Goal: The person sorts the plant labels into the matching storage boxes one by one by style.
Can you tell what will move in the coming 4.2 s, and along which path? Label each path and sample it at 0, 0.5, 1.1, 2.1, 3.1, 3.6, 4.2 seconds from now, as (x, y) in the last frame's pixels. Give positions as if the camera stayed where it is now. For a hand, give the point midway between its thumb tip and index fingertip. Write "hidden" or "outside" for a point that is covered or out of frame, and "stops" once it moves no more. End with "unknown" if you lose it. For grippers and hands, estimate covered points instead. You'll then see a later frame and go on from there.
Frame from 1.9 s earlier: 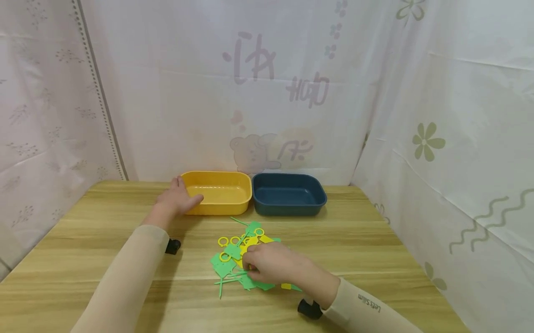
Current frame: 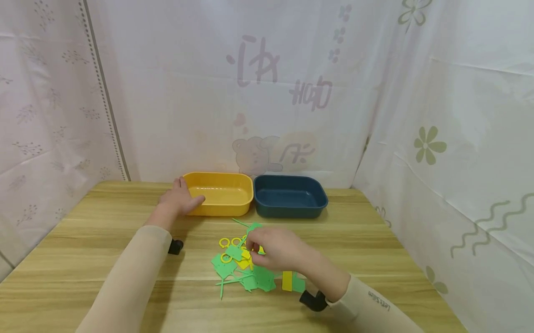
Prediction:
green plant label with stake: (259, 270) (269, 231) (277, 206) (294, 189) (292, 191) (278, 199) (278, 199)
right hand: (262, 253) (273, 224) (289, 194) (308, 181) (307, 181) (303, 178) (286, 183)

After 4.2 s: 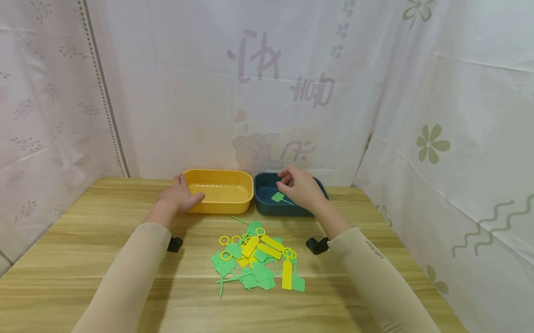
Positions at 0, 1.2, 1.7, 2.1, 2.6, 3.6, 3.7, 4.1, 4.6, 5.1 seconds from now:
green plant label with stake: (234, 250) (234, 250) (234, 250) (235, 250) (236, 248) (233, 246) (233, 244) (238, 230) (251, 209) (272, 189)
right hand: (287, 181) (241, 233) (237, 251) (239, 256) (243, 253) (243, 243) (243, 242) (248, 229) (262, 208) (281, 190)

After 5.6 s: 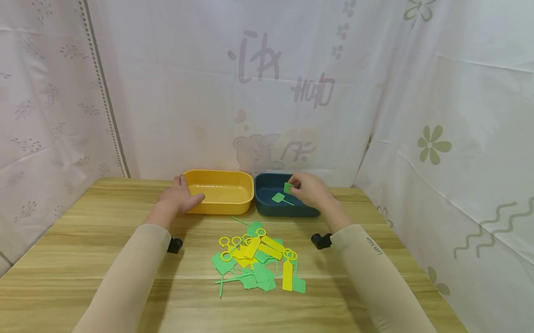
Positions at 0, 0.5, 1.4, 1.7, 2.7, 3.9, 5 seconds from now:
green plant label with stake: (289, 188) (291, 202) stops
green plant label with stake: (261, 272) (261, 272) (261, 272) (261, 272) (261, 272) (254, 262) (278, 200)
right hand: (299, 188) (305, 191) (280, 201) (274, 219) (271, 278) (270, 256) (294, 200)

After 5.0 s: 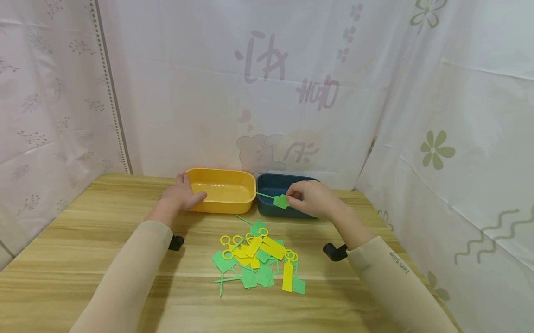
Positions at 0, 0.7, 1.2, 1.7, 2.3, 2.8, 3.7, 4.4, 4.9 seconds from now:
green plant label with stake: (280, 201) (299, 186) (307, 204) stops
right hand: (296, 201) (313, 187) (314, 191) (304, 193) (279, 206) (269, 218) (269, 235) (264, 234) (262, 231)

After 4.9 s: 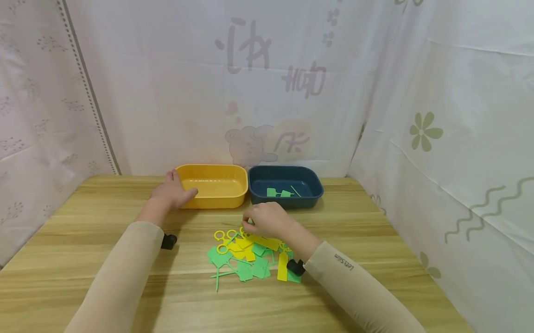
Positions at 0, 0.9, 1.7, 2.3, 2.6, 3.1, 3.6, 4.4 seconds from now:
green plant label with stake: (249, 224) (249, 208) (281, 180) (303, 188) (289, 194) stops
right hand: (254, 225) (260, 204) (291, 175) (313, 175) (314, 178) (301, 186) (274, 207) (254, 268)

